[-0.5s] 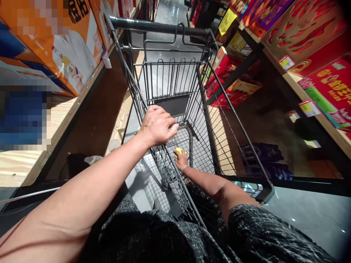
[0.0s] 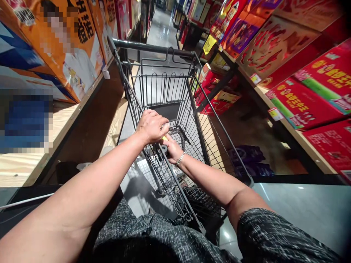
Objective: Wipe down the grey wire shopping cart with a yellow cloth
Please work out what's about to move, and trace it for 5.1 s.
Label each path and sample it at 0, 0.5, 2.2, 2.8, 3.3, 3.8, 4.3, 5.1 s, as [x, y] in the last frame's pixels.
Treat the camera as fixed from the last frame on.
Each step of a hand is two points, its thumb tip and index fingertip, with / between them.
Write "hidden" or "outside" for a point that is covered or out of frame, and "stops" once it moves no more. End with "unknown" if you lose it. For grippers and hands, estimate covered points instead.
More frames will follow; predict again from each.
yellow cloth: [165, 139] [177, 158] hidden [166, 189] [211, 146] [194, 165] [171, 191] [181, 185]
grey wire shopping cart: [178, 131] [175, 123] [171, 125] [174, 122] [177, 129] [177, 135] [179, 135] [184, 130]
left hand: [169, 125]/[169, 124] [166, 119]/[164, 123] [177, 146]/[175, 143] [172, 132]/[166, 136] [173, 130]/[166, 135] [176, 133]/[171, 137] [178, 134]/[175, 137] [178, 134]/[169, 139]
right hand: [158, 143]/[157, 136] [179, 165]/[174, 158] unknown

